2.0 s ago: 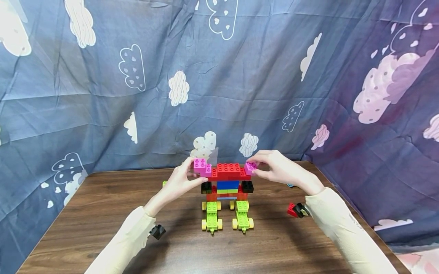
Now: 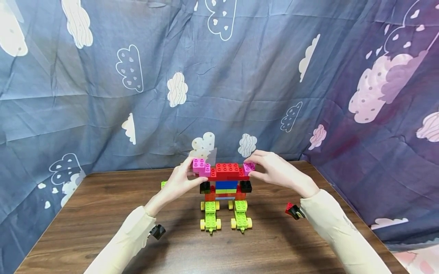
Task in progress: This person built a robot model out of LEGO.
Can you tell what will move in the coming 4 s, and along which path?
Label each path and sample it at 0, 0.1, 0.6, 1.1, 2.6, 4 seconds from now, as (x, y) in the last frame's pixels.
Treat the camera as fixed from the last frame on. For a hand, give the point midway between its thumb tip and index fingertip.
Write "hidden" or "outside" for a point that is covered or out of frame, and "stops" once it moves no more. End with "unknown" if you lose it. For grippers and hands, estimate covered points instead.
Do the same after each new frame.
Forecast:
pink square LEGO brick: hidden hidden (317, 202) (317, 202) (309, 194) (277, 165)
left hand: (212, 171) (212, 171) (212, 171) (212, 171) (211, 170) (247, 164)
right hand: (254, 170) (255, 169) (284, 173) (315, 189) (317, 194) (284, 165)

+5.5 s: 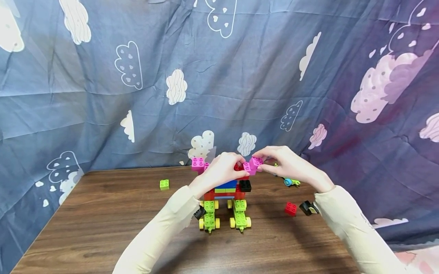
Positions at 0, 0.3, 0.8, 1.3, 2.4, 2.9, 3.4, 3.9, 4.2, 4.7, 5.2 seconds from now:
left hand: (254, 170) (254, 170) (254, 170) (254, 170) (254, 170) (254, 170) (254, 171) (254, 170) (250, 169) (233, 165) (217, 165)

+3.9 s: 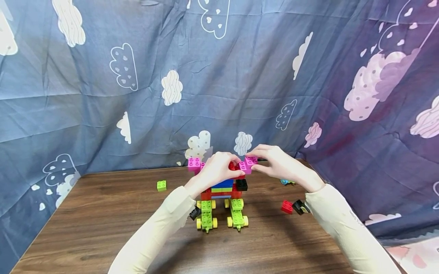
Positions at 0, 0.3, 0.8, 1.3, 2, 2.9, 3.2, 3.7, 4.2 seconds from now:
red square LEGO brick: (287, 207) (287, 207) (287, 207) (287, 207) (287, 207) (286, 206) (285, 200) (282, 182) (274, 164)
left hand: (249, 169) (246, 168) (228, 164) (213, 165) (208, 168) (206, 168) stops
right hand: (255, 163) (257, 162) (259, 162) (265, 164) (281, 191) (292, 206) (291, 200) (289, 182) (282, 165)

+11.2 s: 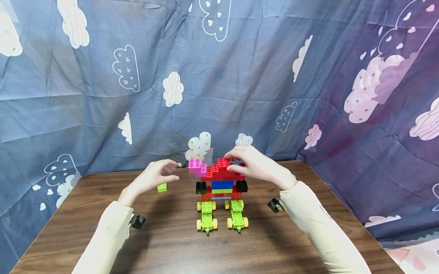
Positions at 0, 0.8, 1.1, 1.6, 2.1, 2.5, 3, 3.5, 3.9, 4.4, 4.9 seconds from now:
lime green square LEGO brick: (162, 187) (163, 186) (162, 187) (163, 187) (160, 180) (161, 168) (163, 159) (187, 152) (215, 156) (221, 158) (224, 159)
left hand: (185, 172) (168, 188) (167, 189) (167, 189) (164, 180) (164, 168) (167, 159) (191, 153) (219, 157) (225, 158) (228, 159)

